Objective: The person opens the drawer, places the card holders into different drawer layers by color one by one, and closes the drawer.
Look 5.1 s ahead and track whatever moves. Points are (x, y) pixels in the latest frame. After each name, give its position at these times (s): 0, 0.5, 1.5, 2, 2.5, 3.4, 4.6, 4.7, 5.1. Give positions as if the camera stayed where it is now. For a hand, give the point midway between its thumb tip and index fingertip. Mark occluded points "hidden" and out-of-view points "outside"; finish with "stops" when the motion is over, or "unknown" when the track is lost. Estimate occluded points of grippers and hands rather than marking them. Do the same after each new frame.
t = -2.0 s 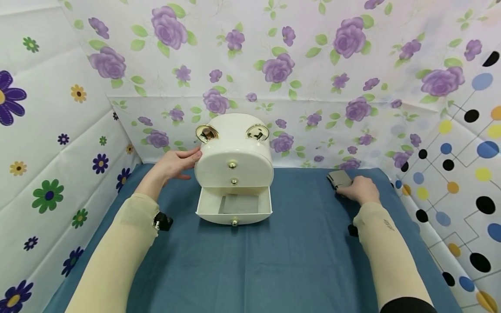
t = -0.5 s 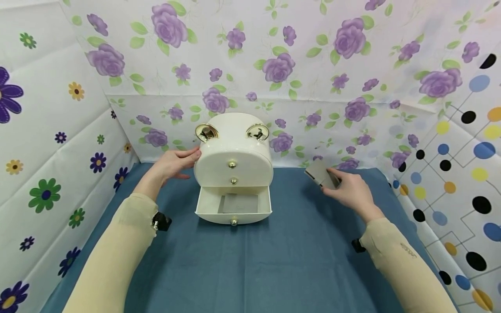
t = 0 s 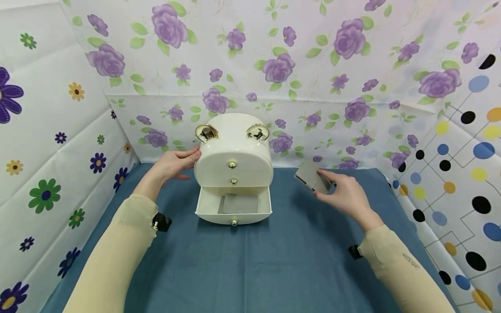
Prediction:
grey metal card holder: (313, 177) (301, 186) (269, 193) (251, 198) (234, 201) (225, 199) stops
right hand: (311, 181) (300, 189) (271, 196) (254, 200) (239, 203) (229, 202) stops

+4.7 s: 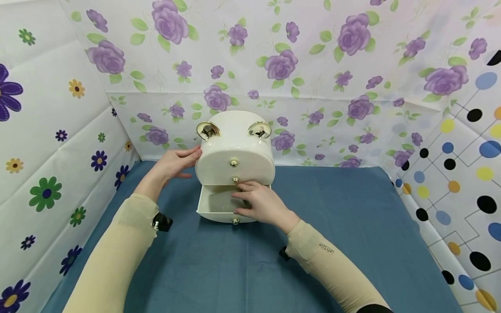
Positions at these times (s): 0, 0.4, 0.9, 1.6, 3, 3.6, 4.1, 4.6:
cream organizer drawer with gold knob: (233, 211) (233, 211) (233, 211) (233, 211) (235, 210) (235, 208) (236, 203) (236, 197)
right hand: (230, 203) (229, 203) (224, 211) (223, 233) (229, 220) (228, 218) (230, 212) (230, 204)

